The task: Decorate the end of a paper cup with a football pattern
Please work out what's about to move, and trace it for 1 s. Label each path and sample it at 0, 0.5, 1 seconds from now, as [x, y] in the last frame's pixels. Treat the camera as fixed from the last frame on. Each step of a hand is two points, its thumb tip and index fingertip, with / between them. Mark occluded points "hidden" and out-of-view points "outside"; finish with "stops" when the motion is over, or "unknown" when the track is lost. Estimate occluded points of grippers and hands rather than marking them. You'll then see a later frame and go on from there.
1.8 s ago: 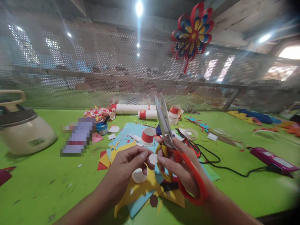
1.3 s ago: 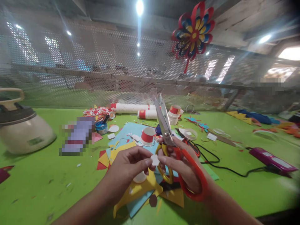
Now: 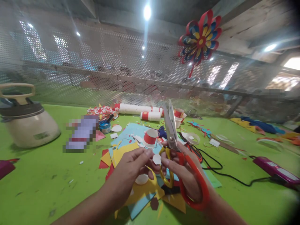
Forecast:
scissors with red and yellow handles: [177, 157] [179, 159] [178, 166]
small red and white paper hexagon: [157, 159] [155, 161] [158, 169]
left hand: [155, 151]/[159, 162] [157, 158]/[156, 165] [161, 167]/[159, 180]
right hand: [164, 158]/[163, 147] [165, 158]/[165, 146] [158, 173]/[163, 152]

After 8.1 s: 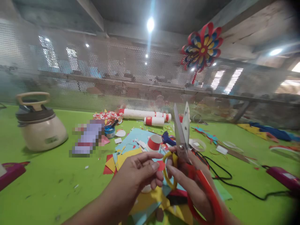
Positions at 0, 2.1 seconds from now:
small red and white paper hexagon: [160, 166] [148, 150]
left hand: [162, 162]/[163, 159] [150, 150]/[149, 162]

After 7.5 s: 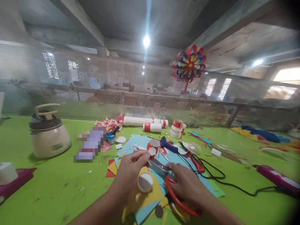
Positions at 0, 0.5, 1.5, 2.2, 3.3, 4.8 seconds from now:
scissors with red and yellow handles: [170, 178] [175, 185] [177, 192] stops
small red and white paper hexagon: [152, 151] [154, 157] [148, 176] [147, 182] [148, 178] [146, 177]
white round paper cup bottom: [145, 182] [145, 182] [146, 183] [147, 183] [148, 178] [146, 177]
left hand: [151, 153]/[156, 157] [155, 157]/[155, 162] [140, 186]/[143, 176] [147, 195]/[147, 180] [147, 189]/[152, 171] [148, 180]/[148, 169]
right hand: [171, 180]/[167, 169] [172, 170]/[168, 163] [148, 174]/[148, 180] [150, 172]/[150, 171] [151, 181]/[147, 165] [153, 175]/[149, 168]

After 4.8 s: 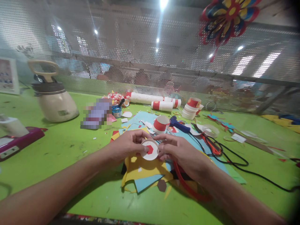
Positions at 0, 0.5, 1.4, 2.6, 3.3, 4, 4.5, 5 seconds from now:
small red and white paper hexagon: [150, 149] [149, 150] [149, 149] [149, 148] [149, 148] [147, 141] [146, 137] [148, 144]
white round paper cup bottom: [150, 149] [149, 150] [149, 149] [149, 148] [150, 147] [150, 134] [145, 137] [148, 145]
left hand: [151, 153]/[152, 143] [151, 153]/[153, 142] [147, 146]/[154, 136] [145, 150]/[152, 141] [146, 150]/[154, 141] [144, 139]/[154, 133] [150, 137]/[150, 128] [151, 149]/[153, 138]
right hand: [158, 149]/[153, 141] [152, 150]/[150, 146] [150, 149]/[155, 153] [151, 148]/[155, 151] [151, 147]/[155, 152] [158, 143]/[158, 135] [161, 138]/[159, 137] [156, 143]/[153, 140]

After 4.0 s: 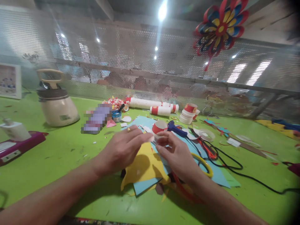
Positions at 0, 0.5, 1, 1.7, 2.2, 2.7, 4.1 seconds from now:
small red and white paper hexagon: [146, 144] [145, 140] [147, 148] [150, 146] [148, 152] [148, 154] [147, 155]
white round paper cup bottom: [149, 137] [144, 140] [147, 148] [149, 148] [149, 148] [149, 151] [148, 152]
left hand: [144, 142]/[152, 137] [149, 140]/[149, 132] [149, 152]/[152, 141] [148, 156]/[155, 141] [151, 151]/[155, 143] [153, 154]/[155, 145] [149, 156]/[156, 145]
right hand: [157, 146]/[156, 139] [159, 142]/[157, 141] [155, 146]/[152, 144] [153, 152]/[150, 148] [159, 145]/[157, 142] [155, 152]/[153, 152] [159, 148]/[153, 148]

